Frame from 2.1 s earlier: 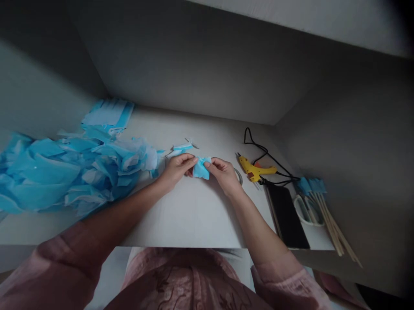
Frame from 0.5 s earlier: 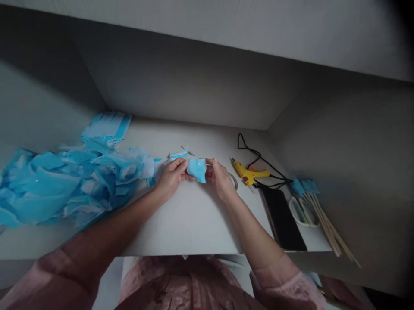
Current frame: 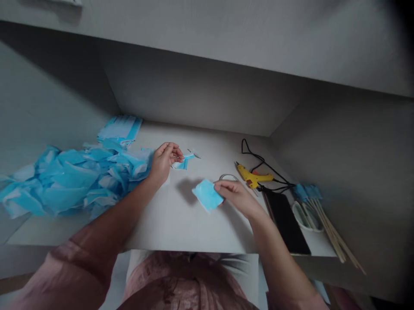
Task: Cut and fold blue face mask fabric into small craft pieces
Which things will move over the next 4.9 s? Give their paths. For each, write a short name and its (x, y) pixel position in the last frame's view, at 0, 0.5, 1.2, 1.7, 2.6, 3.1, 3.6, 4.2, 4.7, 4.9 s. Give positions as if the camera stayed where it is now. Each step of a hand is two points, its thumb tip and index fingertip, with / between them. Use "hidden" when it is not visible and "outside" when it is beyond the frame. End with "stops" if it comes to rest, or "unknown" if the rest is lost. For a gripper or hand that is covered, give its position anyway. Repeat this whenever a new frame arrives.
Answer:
blue mask fabric rectangle: (208, 195) (209, 215) stops
blue and white layered mask piece: (183, 163) (186, 163) (206, 163) (209, 163) (192, 167) (194, 172) (192, 169) (197, 175) (195, 171) (194, 170)
narrow white and blue mask strip: hidden hidden (195, 171) (182, 178) stops
left hand: (175, 143)/(178, 149) (182, 166)/(182, 168) (194, 165)/(190, 167) (183, 156)/(184, 155) (196, 163)/(191, 162) (199, 170)/(189, 169) (197, 165)/(192, 164) (202, 172)/(197, 171) (200, 167)/(194, 168) (199, 166)/(192, 165)
right hand: (212, 186)/(211, 193) (209, 172)/(204, 166) (210, 159)/(211, 169) (215, 158)/(214, 164) (214, 158)/(213, 164) (204, 165)/(203, 162) (219, 157)/(217, 160) (209, 161)/(210, 165) (217, 156)/(216, 156) (206, 163)/(205, 170)

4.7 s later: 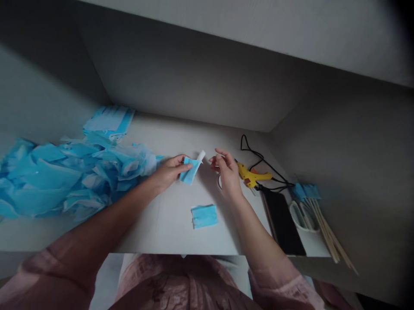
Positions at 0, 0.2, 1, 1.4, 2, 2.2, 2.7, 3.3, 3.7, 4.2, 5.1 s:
blue and white layered mask piece: (190, 171) (190, 169) (198, 172) (192, 168) (195, 167) (193, 167) (196, 165) (204, 164) (199, 169) (195, 171) (200, 166)
left hand: (197, 166)/(190, 166) (196, 164)/(188, 163) (195, 166)/(193, 161) (191, 158)/(188, 162) (197, 167)/(191, 171) (197, 168)/(190, 170) (196, 165)/(189, 173) (191, 161)/(186, 169) (182, 147)/(192, 160) (186, 155)/(184, 158) (180, 149)/(187, 153)
right hand: (216, 154)/(214, 153) (203, 161)/(202, 168) (199, 169)/(197, 171) (199, 169)/(199, 172) (208, 161)/(209, 153) (202, 164)/(200, 165) (201, 163)/(200, 172) (215, 158)/(216, 161) (208, 163)/(211, 168) (203, 165)/(207, 170) (210, 162)/(212, 167)

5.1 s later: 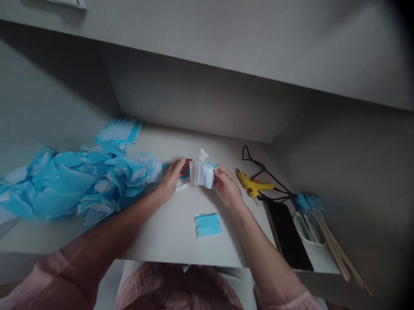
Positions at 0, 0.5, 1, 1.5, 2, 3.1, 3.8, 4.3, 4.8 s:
blue and white layered mask piece: (203, 174) (196, 181) (203, 179) (203, 174) (202, 178) (204, 184) (201, 183) (201, 177) (201, 177)
left hand: (185, 158)/(191, 161) (194, 166)/(188, 169) (193, 175)/(201, 181) (199, 177)/(202, 176) (194, 166)/(197, 160) (203, 186)/(201, 187) (201, 178)/(196, 186) (199, 174)/(199, 175) (192, 163)/(196, 169)
right hand: (213, 171)/(215, 176) (202, 176)/(206, 182) (207, 173)/(209, 174) (211, 167)/(204, 164) (207, 170)/(206, 162) (207, 173)/(205, 177) (208, 170)/(208, 162) (205, 172)/(210, 155) (205, 173)/(209, 156)

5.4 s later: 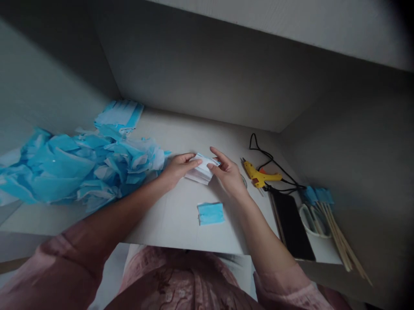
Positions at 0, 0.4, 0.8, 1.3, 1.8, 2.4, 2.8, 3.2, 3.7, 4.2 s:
blue and white layered mask piece: (202, 169) (201, 168) (202, 168) (202, 165) (201, 161) (201, 163) (203, 165) (204, 167) (197, 159) (203, 160)
left hand: (205, 161)/(203, 162) (204, 160)/(201, 162) (203, 161)/(201, 162) (203, 160)/(199, 161) (201, 157)/(196, 159) (201, 158)/(196, 158) (198, 153)/(194, 157) (203, 157)/(205, 162) (193, 152)/(197, 154) (200, 159)/(204, 160)
right hand: (207, 164)/(208, 148) (207, 164)/(208, 147) (212, 159)/(210, 150) (219, 155)/(217, 151) (213, 158)/(211, 159) (215, 156)/(214, 154) (208, 161)/(213, 168) (209, 161)/(214, 169) (210, 165)/(205, 155) (214, 159)/(214, 161)

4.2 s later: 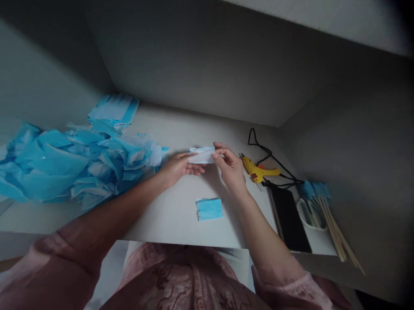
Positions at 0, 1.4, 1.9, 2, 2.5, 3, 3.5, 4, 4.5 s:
blue and white layered mask piece: (202, 156) (204, 165) (223, 157) (217, 165) (204, 161) (204, 159) (209, 155) (205, 161) (201, 156)
left hand: (199, 154)/(203, 156) (200, 160)/(198, 161) (193, 170)/(191, 167) (190, 170)/(189, 169) (199, 151)/(194, 153) (195, 149)/(191, 151) (195, 151)/(195, 153) (201, 157)/(200, 161) (194, 146)/(191, 152)
right hand: (213, 154)/(212, 156) (195, 172)/(198, 149) (221, 153)/(223, 140) (214, 160)/(219, 141) (212, 153)/(203, 149) (211, 155)/(211, 158) (215, 152)/(216, 155) (208, 155)/(209, 159) (213, 152)/(210, 152)

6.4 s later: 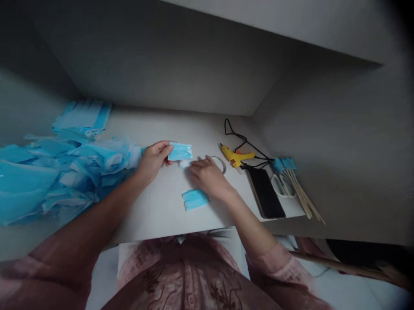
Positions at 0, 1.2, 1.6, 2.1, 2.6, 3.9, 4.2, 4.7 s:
blue and white layered mask piece: (180, 152) (177, 179) stops
thin white fabric square: hidden (135, 156) (124, 165) (132, 168) (135, 166) (144, 147) (138, 176) (135, 187)
left hand: (177, 146)/(174, 149) (125, 162)/(126, 142) (95, 168)/(111, 162) (96, 176)/(110, 154) (97, 179)/(100, 151) (135, 174)/(143, 169) unknown
right hand: (191, 176)/(187, 175) (160, 162)/(157, 156) (128, 163)/(133, 165) (141, 161)/(133, 156) (128, 135)/(123, 140) (148, 140)/(152, 145) (146, 168)/(141, 168) (195, 229)/(201, 187)

